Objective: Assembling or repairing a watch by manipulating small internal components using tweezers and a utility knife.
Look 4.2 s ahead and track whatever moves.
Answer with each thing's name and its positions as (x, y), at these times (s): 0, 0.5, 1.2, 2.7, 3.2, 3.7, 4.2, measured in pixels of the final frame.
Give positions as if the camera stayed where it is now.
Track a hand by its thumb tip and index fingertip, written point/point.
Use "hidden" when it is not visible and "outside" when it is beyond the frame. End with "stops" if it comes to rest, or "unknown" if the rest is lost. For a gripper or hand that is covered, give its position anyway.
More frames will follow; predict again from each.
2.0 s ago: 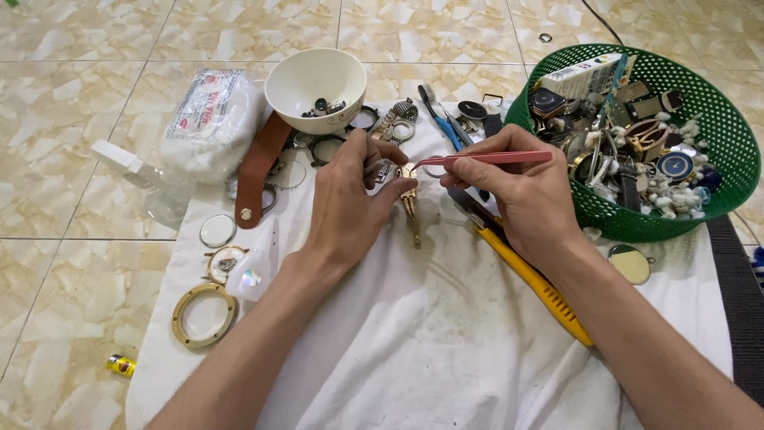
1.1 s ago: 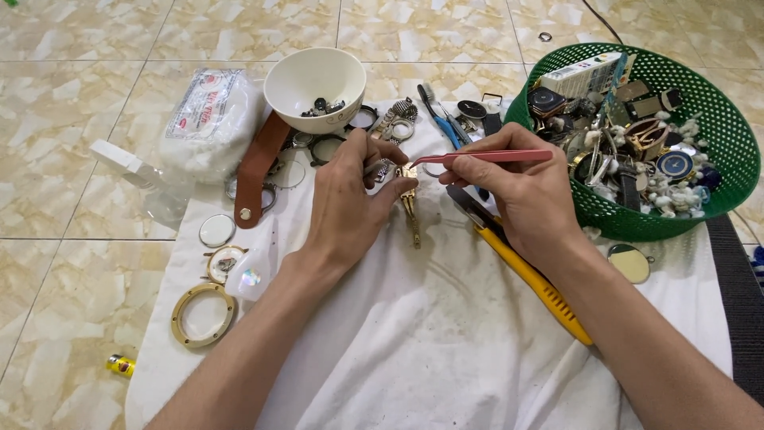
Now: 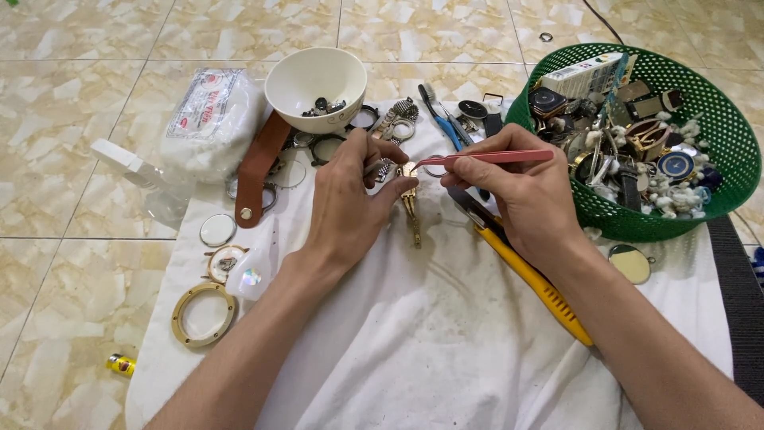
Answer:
left hand: (418, 180)/(380, 176) (420, 181)/(382, 176) (418, 180)/(380, 176) (421, 181)/(381, 177) (421, 181)/(383, 177) (422, 181)/(381, 178) (416, 185)/(399, 162)

